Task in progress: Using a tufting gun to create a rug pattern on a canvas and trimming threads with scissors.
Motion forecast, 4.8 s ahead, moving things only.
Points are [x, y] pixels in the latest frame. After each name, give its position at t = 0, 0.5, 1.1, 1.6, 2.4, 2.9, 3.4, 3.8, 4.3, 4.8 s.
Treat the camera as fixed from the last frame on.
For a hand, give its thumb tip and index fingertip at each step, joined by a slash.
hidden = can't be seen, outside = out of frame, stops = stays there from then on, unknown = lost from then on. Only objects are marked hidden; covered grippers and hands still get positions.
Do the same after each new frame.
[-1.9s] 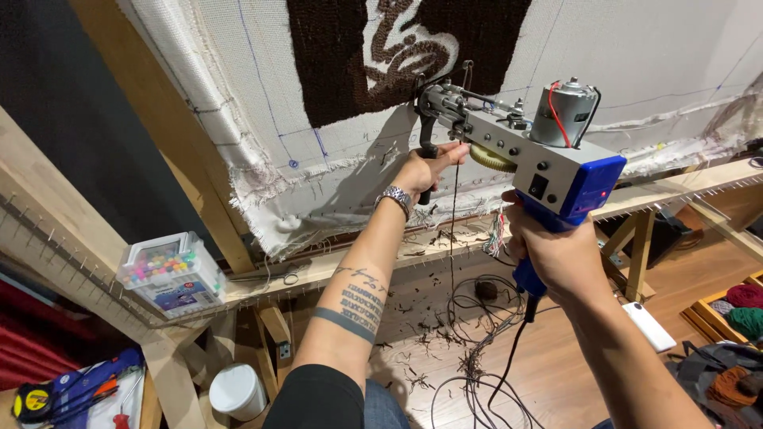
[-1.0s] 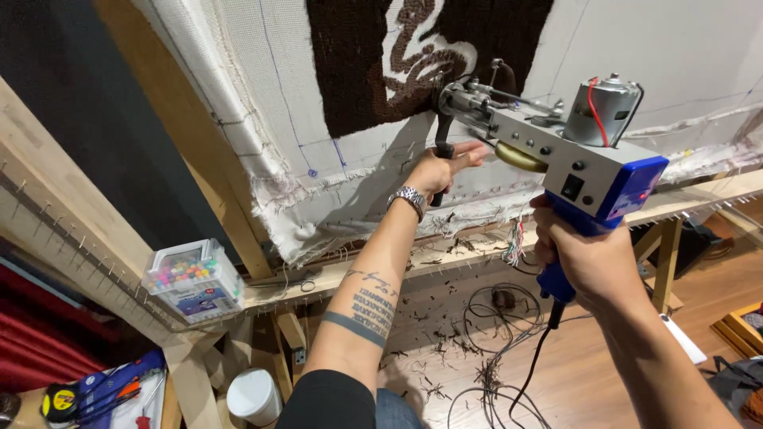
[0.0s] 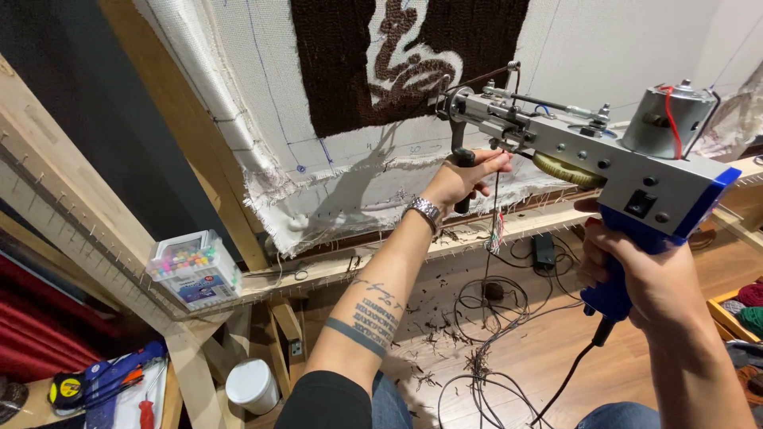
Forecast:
blue and silver tufting gun: [622, 176] [647, 180] [637, 185] [492, 206] [489, 225] [488, 221] [519, 241] [514, 301] [464, 336] [462, 351]
brown yarn strand: [495, 203] [500, 199] [490, 214] [411, 261] [406, 251] [407, 247] [415, 261] [484, 277] [546, 290] [524, 294]
left hand: [507, 159]/[510, 154] [517, 163]/[515, 172] [494, 176]/[500, 169] [388, 215]/[398, 219] [376, 215]/[380, 222] [376, 211]/[377, 220] [402, 227]/[408, 236] [474, 270]/[467, 283] [467, 315]/[458, 310] [461, 333]/[455, 329]
right hand: [592, 233]/[590, 217] [613, 231]/[594, 208] [605, 240]/[590, 228] [557, 119]/[510, 138] [428, 125]/[423, 97] [429, 119]/[431, 85] [515, 178]/[507, 175] [589, 253]/[578, 259] [565, 280]/[566, 282] [541, 282]/[539, 283]

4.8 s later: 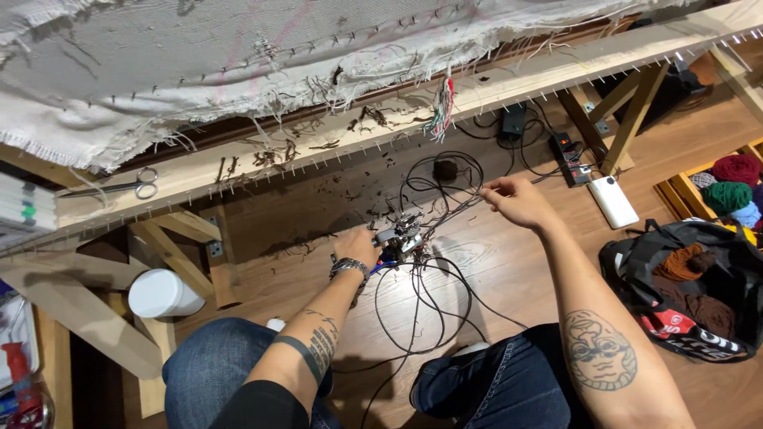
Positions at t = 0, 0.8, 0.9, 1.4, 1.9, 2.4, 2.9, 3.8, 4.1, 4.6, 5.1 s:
small metal scissors: [122, 187] [122, 187] [78, 192] [149, 184] [280, 85] outside outside outside outside outside outside
brown yarn strand: [459, 207] [444, 220] stops
left hand: [381, 249]/[375, 242] [146, 221]/[142, 202] [129, 239]/[124, 226] [101, 218]/[119, 208] outside outside outside outside outside outside outside
right hand: [483, 193]/[482, 191] [425, 221]/[426, 210] [423, 223]/[424, 212] [404, 224]/[400, 213] [200, 132]/[189, 120] outside outside outside outside outside outside

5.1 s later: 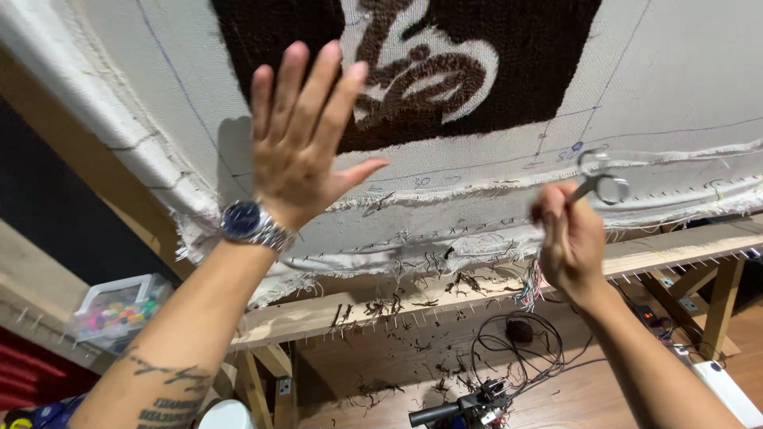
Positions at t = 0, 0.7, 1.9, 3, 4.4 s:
blue and silver tufting gun: [477, 406] [477, 406] [477, 406] [473, 414] [576, 304]
small metal scissors: [591, 182] [499, 340] [257, 333] stops
brown yarn strand: hidden hidden [551, 416] [551, 416] [463, 371]
left hand: [405, 157]/[358, 71] [511, 379]/[512, 367] [234, 355]/[232, 349] outside [460, 366]/[456, 353]
right hand: [552, 195]/[530, 210] [549, 391]/[553, 408] outside [632, 407]/[620, 391] [602, 424]/[611, 414]

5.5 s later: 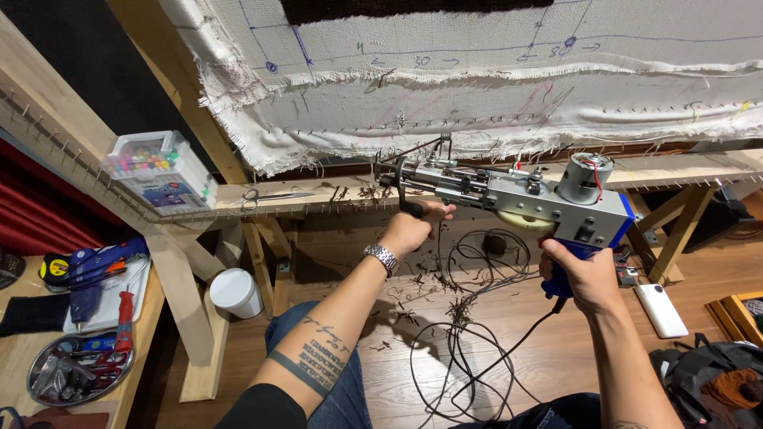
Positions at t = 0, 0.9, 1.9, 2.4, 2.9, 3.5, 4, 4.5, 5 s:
blue and silver tufting gun: [554, 211] [553, 209] [510, 177] [476, 155] [454, 133] [497, 146] [549, 167] [635, 103] [621, 81]
brown yarn strand: [440, 244] [442, 246] [484, 285] [609, 310] [434, 210] [397, 215] [434, 226] [486, 165] [473, 163]
left hand: [445, 214]/[445, 211] [434, 225]/[441, 207] [405, 179]/[404, 189] [386, 165]/[378, 188] [371, 159]/[382, 160] [393, 166]/[402, 164] [438, 174]/[439, 171] [500, 87]/[500, 91] [501, 71]/[496, 81]
right hand: [541, 244]/[547, 261] [543, 248]/[548, 254] [502, 302]/[502, 301] [647, 343]/[668, 347] [754, 384]/outside [548, 223]/[520, 204] [544, 219]/[538, 224] [578, 180]/[588, 179] [570, 158]/[578, 155]

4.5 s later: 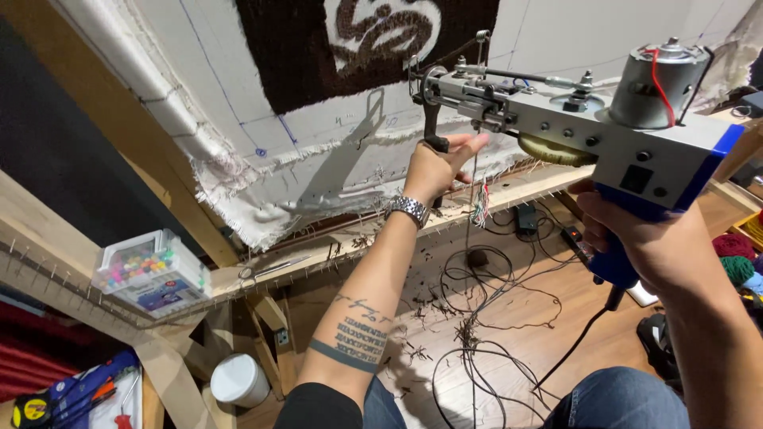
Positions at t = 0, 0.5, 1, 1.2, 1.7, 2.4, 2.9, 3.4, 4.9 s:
blue and silver tufting gun: [602, 141] [585, 129] [575, 126] [565, 123] [566, 134] [573, 133] [578, 132] [535, 127] [535, 127]
brown yarn strand: [471, 197] [460, 195] [467, 194] [457, 192] [461, 192] [463, 197] [464, 197] [452, 181] [465, 186]
left hand: [485, 139]/[479, 139] [481, 127]/[472, 132] [475, 128]/[467, 128] [469, 124]/[461, 123] [473, 127]/[461, 121] [473, 129]/[462, 124] [476, 131]/[464, 127] [459, 120]/[453, 117] [457, 110]/[438, 108]
right hand: [577, 199]/[582, 197] [564, 184]/[566, 180] [557, 182]/[561, 177] [549, 178]/[554, 169] [550, 179]/[568, 187] [556, 182]/[561, 182] [559, 184]/[566, 183] [517, 173]/[530, 182] [514, 172]/[509, 163]

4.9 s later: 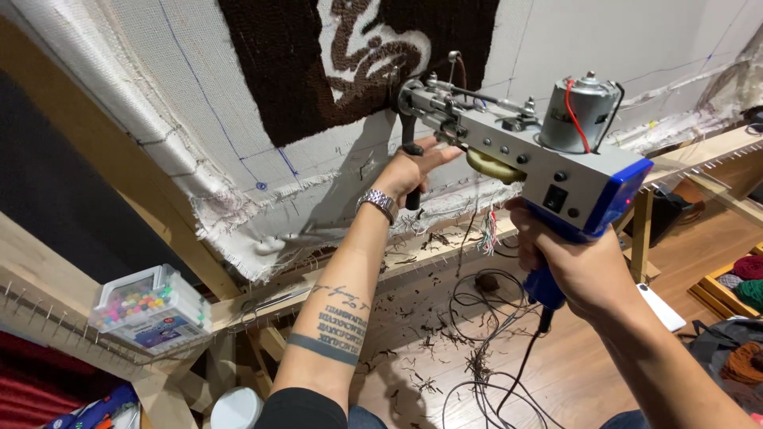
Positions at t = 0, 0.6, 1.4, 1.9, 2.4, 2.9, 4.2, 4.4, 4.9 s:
blue and silver tufting gun: [542, 167] [653, 175] [599, 163] [588, 163] [557, 158] [521, 167] [522, 167] [535, 169] [638, 183]
brown yarn strand: [470, 224] [489, 227] [466, 231] [454, 231] [460, 224] [447, 217] hidden hidden [485, 215]
left hand: [458, 148]/[440, 142] [500, 168]/[508, 169] [479, 189]/[479, 195] [470, 200]/[465, 203] [472, 174]/[467, 174] [449, 160]/[444, 155] [444, 151]/[437, 148] [450, 154]/[449, 148] [504, 164]/[516, 168]
right hand: [521, 219]/[515, 208] [634, 247]/[608, 221] [581, 228]/[573, 212] [570, 226]/[565, 209] [541, 223]/[537, 210] [502, 222]/[501, 228] [497, 222]/[503, 238] [510, 221]/[507, 216] [617, 246]/[600, 225]

